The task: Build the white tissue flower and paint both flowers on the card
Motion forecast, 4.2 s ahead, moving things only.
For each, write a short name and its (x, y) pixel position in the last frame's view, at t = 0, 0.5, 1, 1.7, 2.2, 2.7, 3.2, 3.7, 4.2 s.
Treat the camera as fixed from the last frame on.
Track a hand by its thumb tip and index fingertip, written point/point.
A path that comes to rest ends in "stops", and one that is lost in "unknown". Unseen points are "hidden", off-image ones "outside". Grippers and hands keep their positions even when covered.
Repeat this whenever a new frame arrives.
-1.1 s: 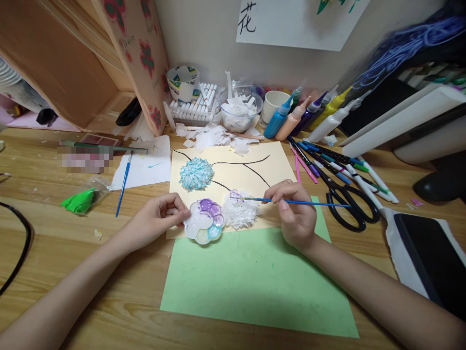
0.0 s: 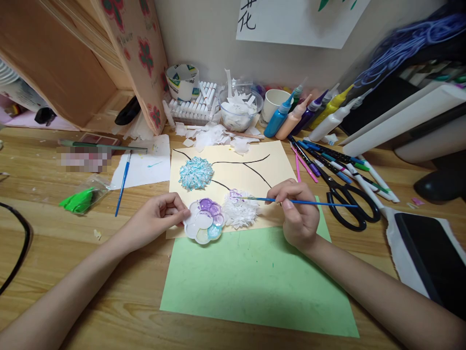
thin blue paintbrush: (299, 202) (303, 201) (316, 198) (305, 192) (312, 196) (317, 201) (267, 233) (270, 232) (292, 174)
right hand: (282, 198)/(275, 204) (287, 196)/(278, 198) (303, 198)/(282, 204) (297, 191)/(280, 199) (299, 193)/(281, 203) (302, 200)/(281, 206) (254, 232)/(237, 226) (255, 230)/(237, 226) (294, 170)/(289, 174)

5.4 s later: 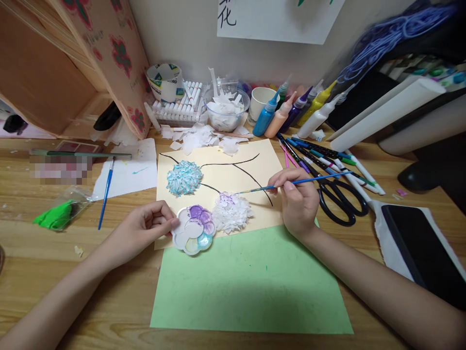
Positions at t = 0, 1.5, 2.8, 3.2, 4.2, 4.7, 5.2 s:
thin blue paintbrush: (293, 183) (303, 203) (299, 190) (298, 190) (294, 186) stops
right hand: (283, 181)/(275, 187) (285, 199)/(273, 204) (293, 184)/(282, 193) (293, 185)/(283, 193) (292, 180)/(282, 189) stops

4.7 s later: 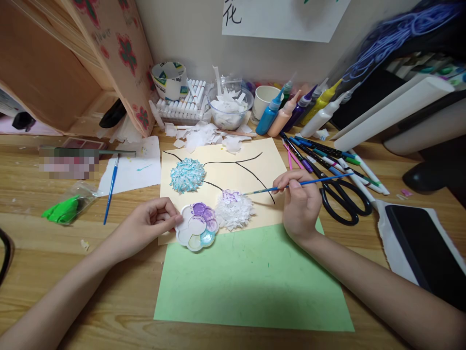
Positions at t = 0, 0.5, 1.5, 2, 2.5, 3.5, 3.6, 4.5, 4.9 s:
thin blue paintbrush: (296, 185) (298, 186) (259, 237) (295, 180) (294, 182) (301, 189) (304, 191) (308, 198) (310, 198)
right hand: (292, 179)/(284, 188) (293, 180)/(284, 189) (246, 233)/(231, 233) (300, 175)/(297, 182) (293, 178)/(289, 184) (295, 185)/(288, 194) (296, 187)/(286, 197) (296, 195)/(284, 203) (296, 194)/(284, 203)

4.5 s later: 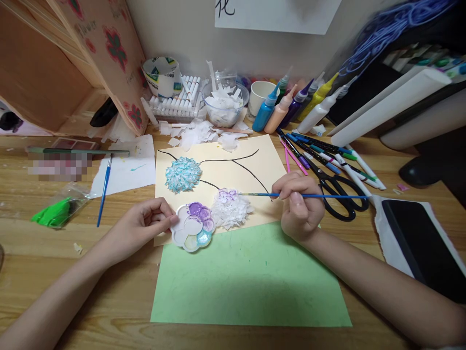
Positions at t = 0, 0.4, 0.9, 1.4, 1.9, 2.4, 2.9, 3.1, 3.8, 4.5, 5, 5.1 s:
thin blue paintbrush: (304, 195) (306, 196) (304, 193) (302, 199) (252, 228) (298, 185) (301, 192) (299, 191) (304, 192) (257, 225) (307, 199) (305, 200)
right hand: (292, 192)/(280, 201) (292, 191)/(280, 201) (289, 190)/(279, 200) (292, 197)/(279, 202) (245, 225)/(232, 228) (298, 184)/(287, 191) (293, 187)/(286, 197) (294, 186)/(285, 196) (296, 188)/(287, 197) (247, 225)/(231, 226) (302, 192)/(284, 202) (298, 194)/(281, 203)

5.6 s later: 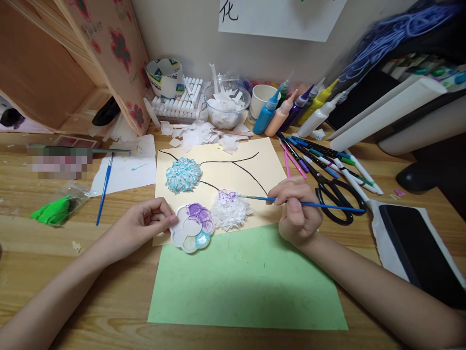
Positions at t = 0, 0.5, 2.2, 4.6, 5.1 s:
thin blue paintbrush: (300, 203) (255, 230) (305, 185) hidden (308, 191)
right hand: (292, 197)/(276, 206) (249, 230)/(232, 231) (291, 185)/(278, 192) unknown

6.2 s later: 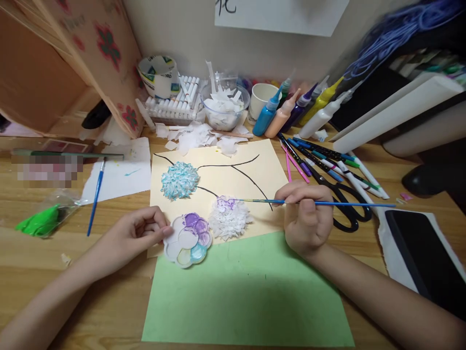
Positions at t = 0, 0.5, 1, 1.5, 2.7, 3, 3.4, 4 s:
thin blue paintbrush: (316, 203) (247, 258) (252, 252) (290, 186) (256, 153) (250, 155) stops
left hand: (174, 229)/(164, 237) (174, 234)/(166, 236) (173, 234)/(166, 234) (173, 233)/(165, 236) (173, 234)/(162, 241) (171, 235)/(160, 246) stops
right hand: (306, 200)/(290, 203) (234, 254)/(220, 254) (238, 248)/(223, 248) (299, 182)/(283, 187) (256, 144)/(252, 157) (248, 147)/(244, 160) (249, 148)/(245, 161) (249, 150)/(244, 164)

